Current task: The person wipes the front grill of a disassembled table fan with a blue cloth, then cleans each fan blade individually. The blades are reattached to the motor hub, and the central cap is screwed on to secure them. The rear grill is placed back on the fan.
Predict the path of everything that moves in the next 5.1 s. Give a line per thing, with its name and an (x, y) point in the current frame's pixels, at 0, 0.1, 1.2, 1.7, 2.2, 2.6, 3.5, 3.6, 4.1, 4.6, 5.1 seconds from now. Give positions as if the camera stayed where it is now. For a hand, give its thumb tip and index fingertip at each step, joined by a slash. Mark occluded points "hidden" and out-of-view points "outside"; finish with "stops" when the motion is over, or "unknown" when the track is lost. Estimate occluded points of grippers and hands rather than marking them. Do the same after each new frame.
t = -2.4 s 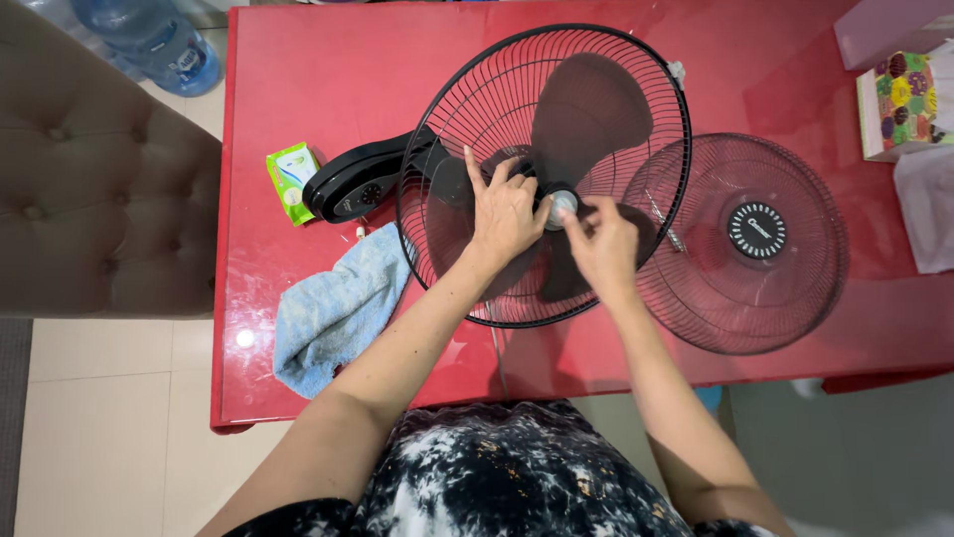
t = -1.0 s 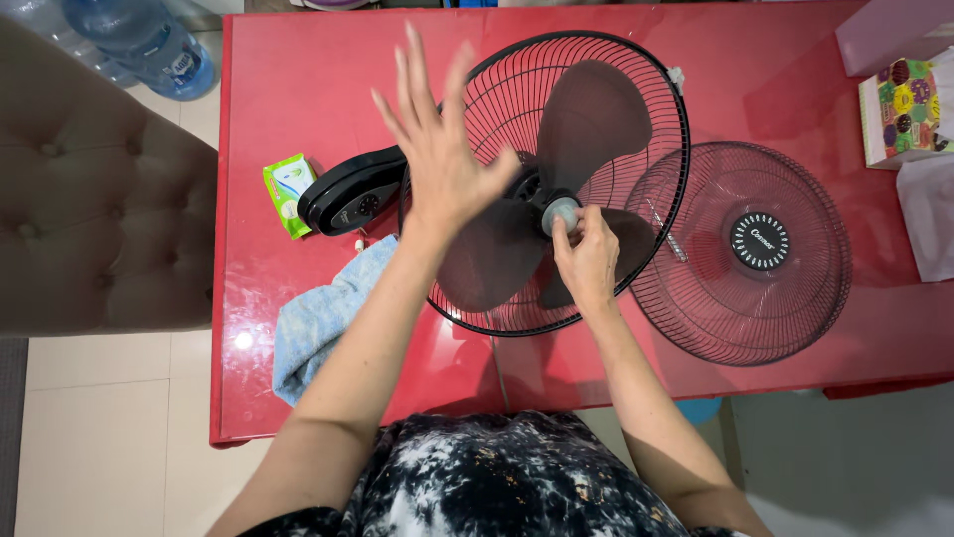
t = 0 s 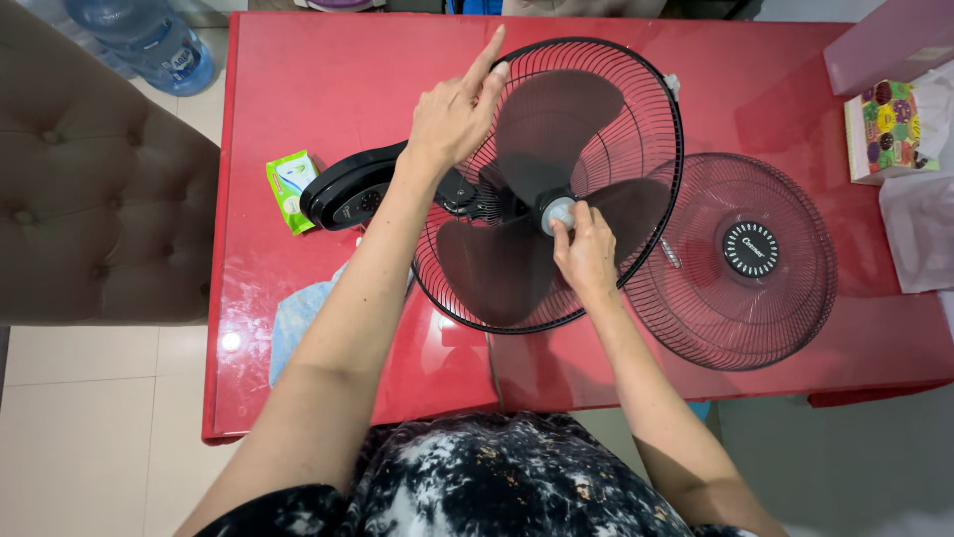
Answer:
left hand: (510, 82)/(499, 48) (529, 120)/(503, 49) (521, 154)/(497, 136) (527, 161)/(503, 148) (528, 164)/(504, 150) (528, 163)/(505, 147) (524, 163)/(499, 147) (523, 163)/(498, 149) (524, 164)/(500, 147) (525, 167)/(499, 155) (525, 168)/(498, 156)
right hand: (556, 221)/(570, 216) (554, 220)/(568, 215) (568, 226)/(563, 217) (577, 216)/(600, 216) (580, 230)/(584, 213) (573, 223)/(589, 212) (565, 218)/(582, 209) (567, 226)/(579, 217) (570, 219)/(591, 203) (567, 212)/(584, 215) (564, 230)/(581, 212)

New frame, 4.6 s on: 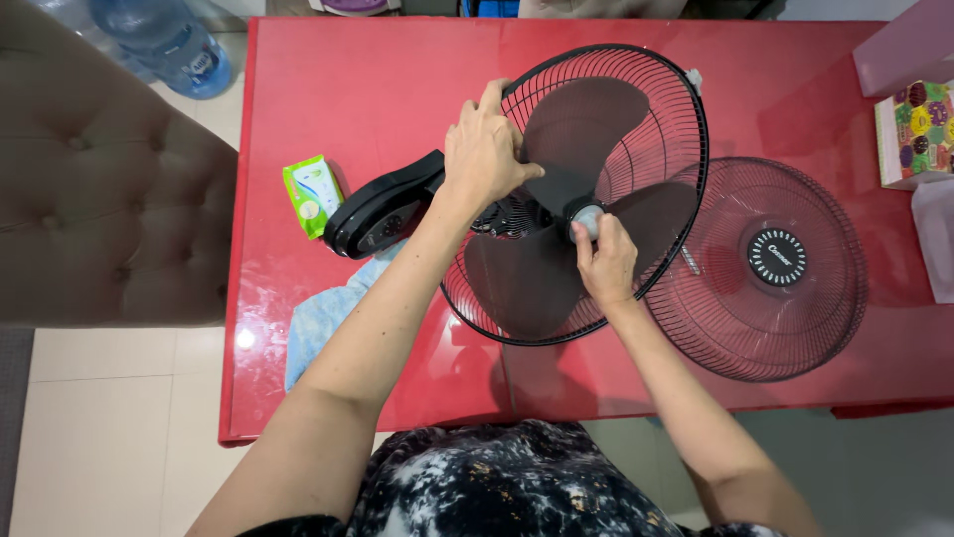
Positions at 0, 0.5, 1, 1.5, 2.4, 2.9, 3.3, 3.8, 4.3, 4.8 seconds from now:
left hand: (535, 178)/(508, 166) (535, 180)/(507, 168) (537, 181)/(508, 169) (538, 183)/(510, 169) (546, 236)/(523, 198) (573, 249)/(565, 203) (576, 248)/(563, 202) (572, 239)/(557, 200) (566, 240)/(556, 194) (513, 245)/(490, 177)
right hand: (577, 224)/(595, 227) (575, 242)/(592, 224) (584, 212)/(600, 226) (584, 220)/(600, 228) (583, 213)/(610, 220) (571, 218)/(609, 223) (575, 217)/(603, 224) (567, 214)/(597, 212) (561, 219)/(592, 213) (556, 232)/(590, 208)

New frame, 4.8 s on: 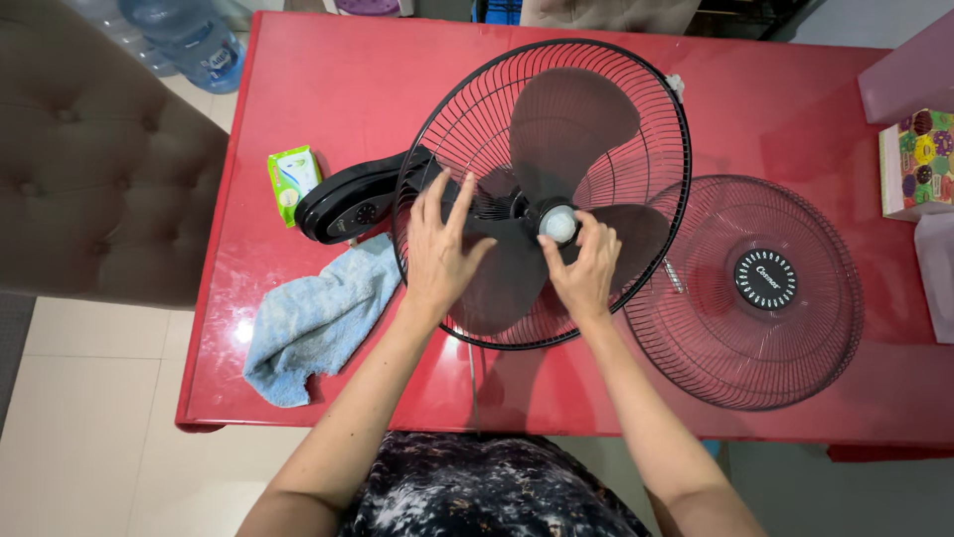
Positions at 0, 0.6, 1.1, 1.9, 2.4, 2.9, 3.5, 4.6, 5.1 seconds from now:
dark three-blade fan propeller: (552, 218) (552, 218) (552, 218) (550, 217) (571, 223) stops
light blue cloth: (319, 318) (319, 318) (324, 305) (509, 281) (487, 289) (588, 322) (597, 378) (797, 355) (792, 354)
left hand: (493, 245)/(469, 172) (432, 210)/(418, 187) (361, 305)/(337, 282) (426, 247)/(382, 216) (441, 234)/(408, 199) (493, 293)/(502, 240) (492, 266)/(517, 231) (728, 300)/(703, 243) (726, 285)/(674, 231)
right hand: (539, 236)/(575, 213) (493, 291)/(500, 259) (499, 324)/(506, 301) (509, 242)/(531, 217) (510, 255)/(522, 236) (622, 293)/(628, 285) (651, 338)/(634, 326) (846, 322)/(847, 311) (857, 318)/(843, 307)

